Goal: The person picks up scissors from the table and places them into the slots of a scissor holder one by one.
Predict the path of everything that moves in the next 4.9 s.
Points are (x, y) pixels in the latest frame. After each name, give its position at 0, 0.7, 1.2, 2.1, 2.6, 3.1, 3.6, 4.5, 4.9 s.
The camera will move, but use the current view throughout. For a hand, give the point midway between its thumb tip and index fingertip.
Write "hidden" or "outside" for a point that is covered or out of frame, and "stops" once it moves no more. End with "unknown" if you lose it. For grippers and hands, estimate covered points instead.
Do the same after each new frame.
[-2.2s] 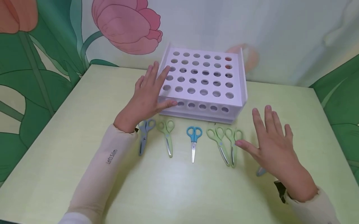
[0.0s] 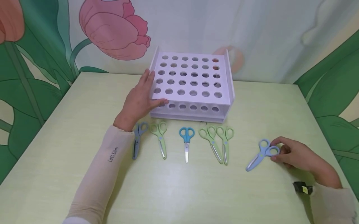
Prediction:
light blue scissors: (262, 154) (263, 139) (254, 129) (220, 83) (214, 89) (209, 93) stops
right hand: (262, 149) (272, 130) (271, 108) (243, 76) (228, 83) (220, 89) (220, 90) (230, 114) (227, 128)

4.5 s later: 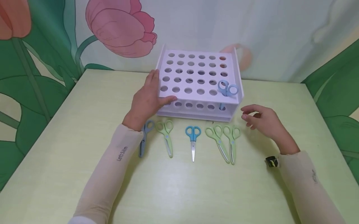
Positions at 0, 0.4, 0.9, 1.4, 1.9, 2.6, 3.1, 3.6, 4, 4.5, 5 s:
light green scissors: (232, 142) (232, 142) (233, 142) (234, 142) (240, 140) (241, 128) (238, 92) (218, 74) (210, 76) (204, 83) (201, 88)
right hand: (237, 113) (233, 128) (232, 131) (237, 134) (239, 130) (239, 114) (244, 84) (228, 74) (217, 77) (210, 83) (207, 88)

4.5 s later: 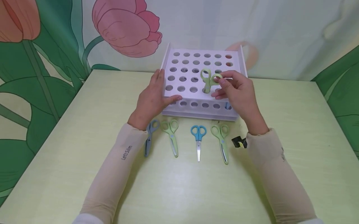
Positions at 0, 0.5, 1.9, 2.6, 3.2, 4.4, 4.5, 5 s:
light green scissors: (209, 82) (207, 87) stops
right hand: (215, 82) (212, 87) (218, 85) (224, 109) (229, 121) (221, 127) (220, 128) (220, 130)

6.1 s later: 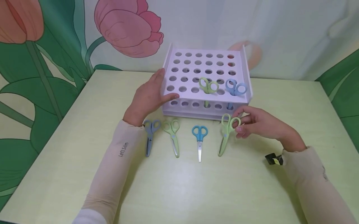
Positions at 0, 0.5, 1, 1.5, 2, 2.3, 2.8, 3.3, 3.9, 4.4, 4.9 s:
light green scissors: (227, 132) (231, 128) (226, 100) (207, 75) (191, 75) (185, 80) (181, 88) stops
right hand: (231, 124) (231, 116) (231, 90) (215, 68) (199, 70) (191, 75) (184, 83) (184, 83) (190, 97) (201, 120) (200, 129)

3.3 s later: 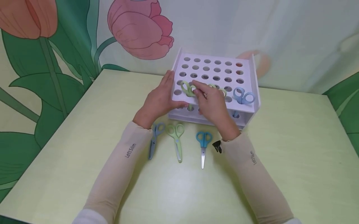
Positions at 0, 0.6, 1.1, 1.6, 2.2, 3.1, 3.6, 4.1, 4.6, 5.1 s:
teal-handled metal scissors: (204, 147) (204, 147) (204, 147) (204, 147) (203, 151) (205, 150) (204, 137) (210, 140) (215, 130) (242, 102)
right hand: (192, 88) (198, 102) (206, 126) (205, 135) (206, 141) (209, 142) (206, 129) (205, 127) (213, 119) (247, 91)

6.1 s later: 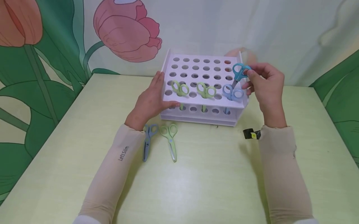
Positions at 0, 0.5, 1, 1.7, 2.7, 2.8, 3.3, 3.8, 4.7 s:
teal-handled metal scissors: (238, 77) (233, 82) stops
light green scissors: (171, 141) (171, 141) (171, 141) (171, 141) (171, 141) (171, 141) (171, 144) (173, 148) (170, 148)
right hand: (242, 72) (235, 79) (233, 81) (222, 84) (174, 128) (175, 130) (182, 139) (182, 138) (179, 139)

